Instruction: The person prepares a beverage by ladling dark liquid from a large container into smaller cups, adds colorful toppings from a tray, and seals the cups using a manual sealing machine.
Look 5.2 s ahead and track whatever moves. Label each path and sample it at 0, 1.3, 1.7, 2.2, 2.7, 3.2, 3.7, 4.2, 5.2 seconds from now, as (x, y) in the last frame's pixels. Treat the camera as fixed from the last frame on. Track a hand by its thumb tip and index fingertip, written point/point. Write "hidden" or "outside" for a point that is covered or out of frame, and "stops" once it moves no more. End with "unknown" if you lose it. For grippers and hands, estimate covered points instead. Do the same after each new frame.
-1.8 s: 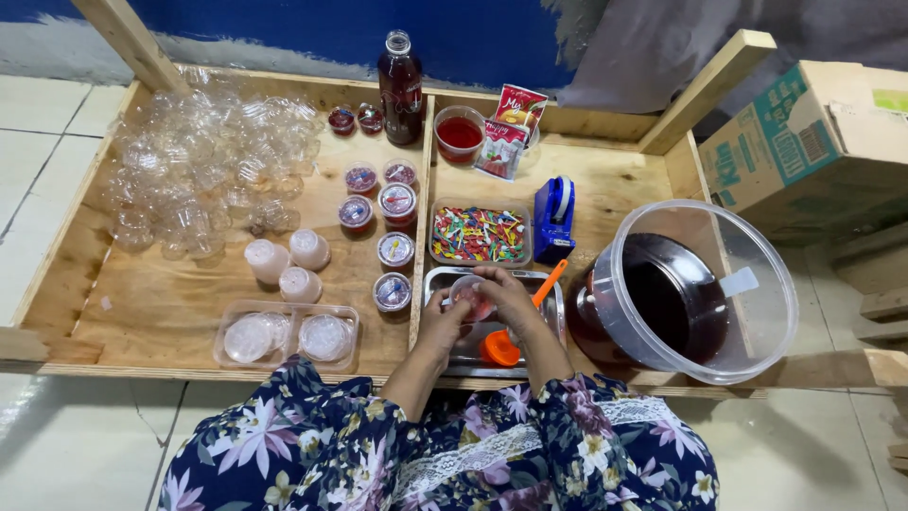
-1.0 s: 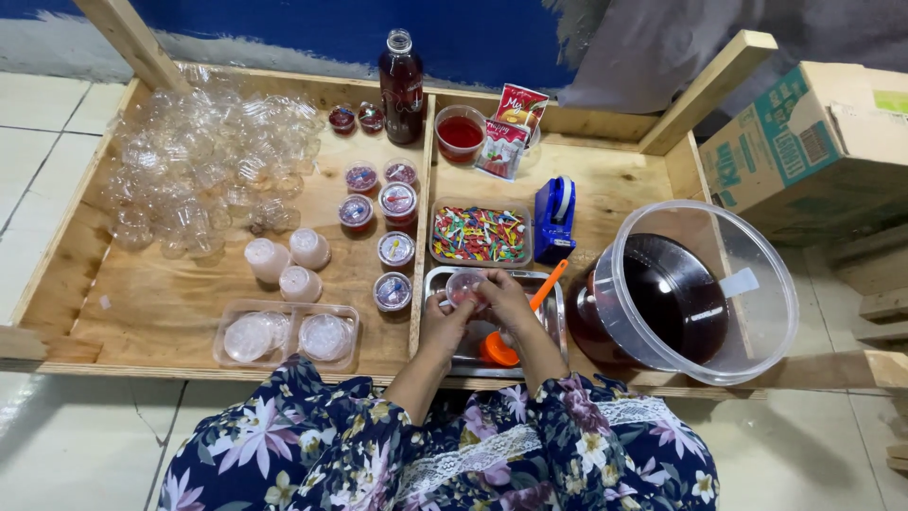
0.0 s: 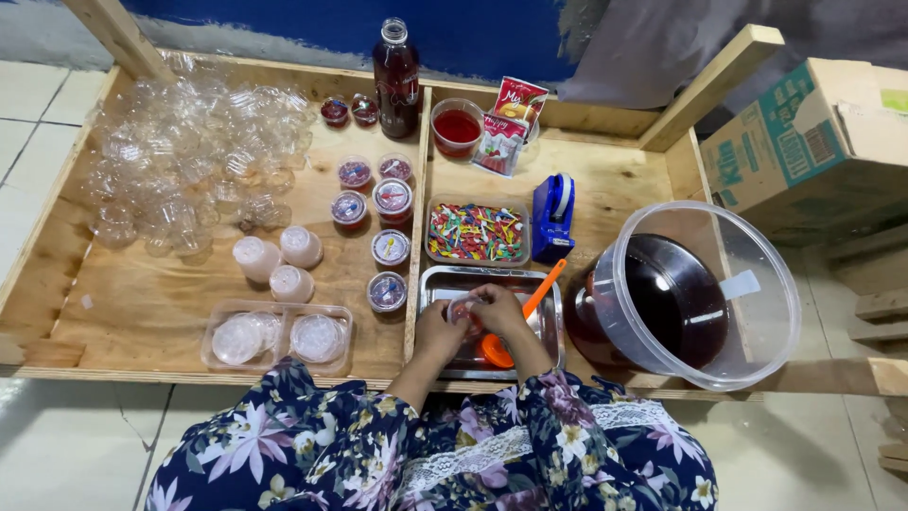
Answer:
tiny green plastic spoon: hidden hidden hidden hidden (467, 273) (464, 296) (464, 303) stops
left hand: (468, 317)/(457, 308) (475, 248)/(475, 236) (474, 253)/(473, 244) (470, 252)/(475, 242) (451, 268)/(460, 274) (458, 305)/(460, 300) (456, 313)/(457, 307) (457, 308)/(456, 307) (543, 258)/(545, 247)
right hand: (459, 311)/(463, 300) (496, 243)/(491, 239) (489, 248)/(490, 249) (497, 233)/(495, 225) (472, 269)/(472, 257) (475, 302)/(472, 294) (469, 305)/(468, 302) (488, 295)/(482, 290) (557, 240)/(559, 242)

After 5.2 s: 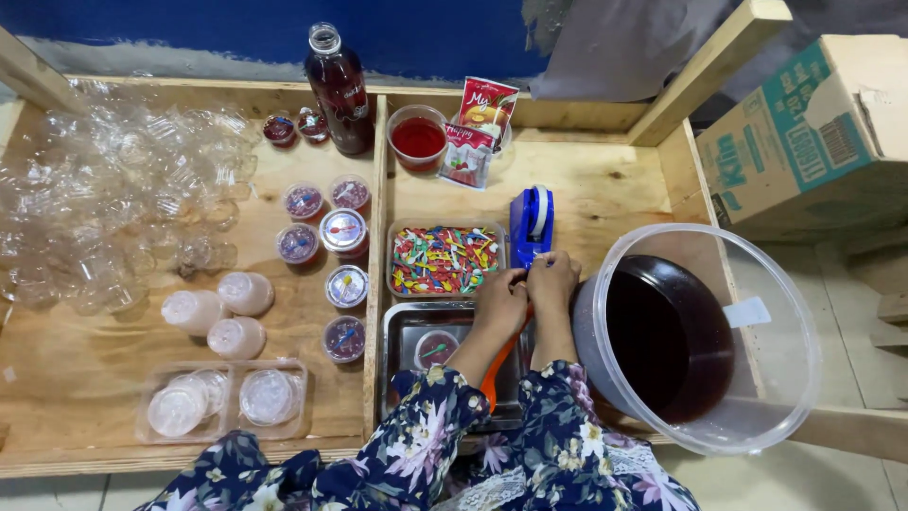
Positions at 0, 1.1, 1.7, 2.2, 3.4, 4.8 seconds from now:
strip of clear tape: hidden hidden hidden (488, 297) (434, 352) hidden
left hand: (524, 284)/(526, 270) (526, 277)/(537, 279) (525, 277)/(532, 287) (481, 302)/(483, 289) (422, 372)/(426, 368) (439, 367)/(435, 351)
right hand: (541, 258)/(543, 260) (533, 279)/(538, 284) (530, 283)/(532, 286) (497, 284)/(495, 277) (444, 337)/(447, 332) (431, 355)/(437, 337)

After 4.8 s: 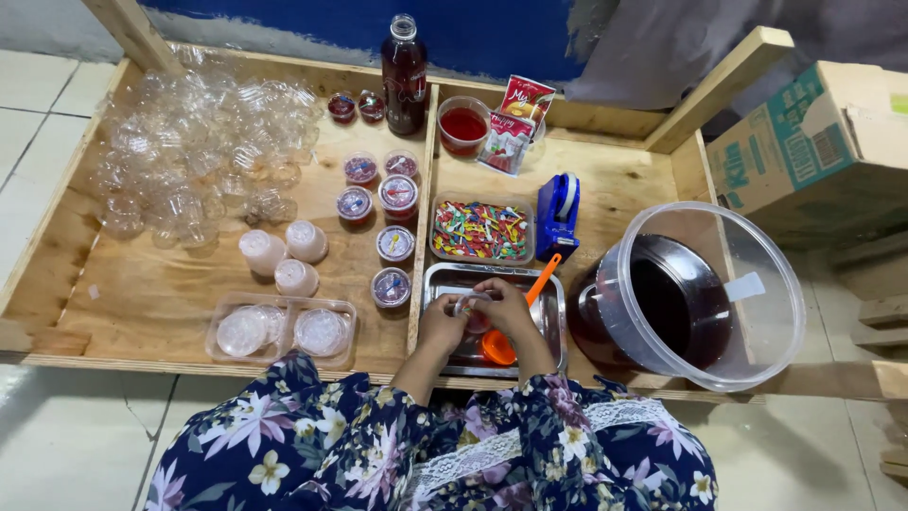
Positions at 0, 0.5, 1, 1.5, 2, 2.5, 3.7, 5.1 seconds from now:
small lidded cup of red liquid: (472, 312) (474, 311) (475, 313) (478, 312) (475, 311) (474, 308) (477, 310) (420, 241)
tiny green plastic spoon: hidden hidden (475, 307) hidden hidden hidden hidden (419, 235)
left hand: (474, 314)/(470, 301) (473, 302)/(461, 300) (468, 306)/(456, 306) (480, 321)/(472, 304) (474, 299)/(464, 297) (470, 298)/(469, 294) (482, 298)/(472, 295) (413, 248)/(412, 235)
right hand: (468, 304)/(472, 290) (470, 302)/(468, 285) (460, 329)/(461, 293) (477, 301)/(474, 288) (469, 307)/(464, 286) (470, 304)/(465, 282) (476, 297)/(470, 281) (428, 240)/(426, 224)

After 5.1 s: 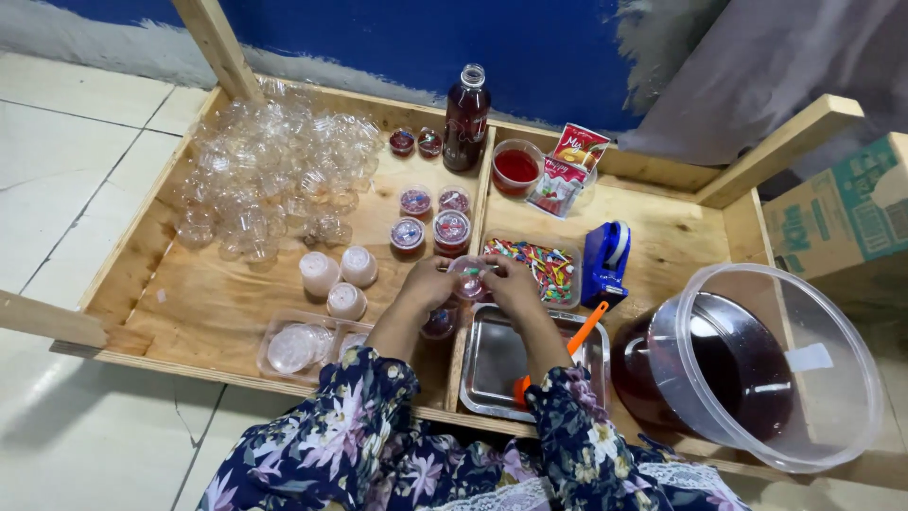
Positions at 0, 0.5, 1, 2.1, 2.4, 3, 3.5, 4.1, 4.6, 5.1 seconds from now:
small lidded cup of red liquid: (470, 277) (449, 266) stops
tiny green plastic spoon: (470, 271) (451, 261) stops
small empty translucent cup: (343, 299) (343, 299) (343, 299) (343, 299) (343, 299) (345, 287) (340, 289) (339, 286) (341, 294) (393, 288)
left hand: (464, 283)/(462, 270) (443, 267)/(438, 260) (437, 265)/(431, 260) (326, 268)/(322, 276) (334, 269)/(330, 281) (336, 270)/(330, 279) (337, 282)/(333, 283) (349, 284)/(330, 273) (342, 283)/(327, 275) (403, 278)/(391, 262)
right hand: (477, 276)/(475, 260) (461, 259)/(460, 249) (468, 263)/(467, 247) (370, 294)/(365, 285) (372, 294)/(369, 281) (364, 290)/(361, 277) (355, 289)/(356, 279) (356, 287)/(357, 276) (357, 287)/(357, 276) (413, 288)/(414, 270)

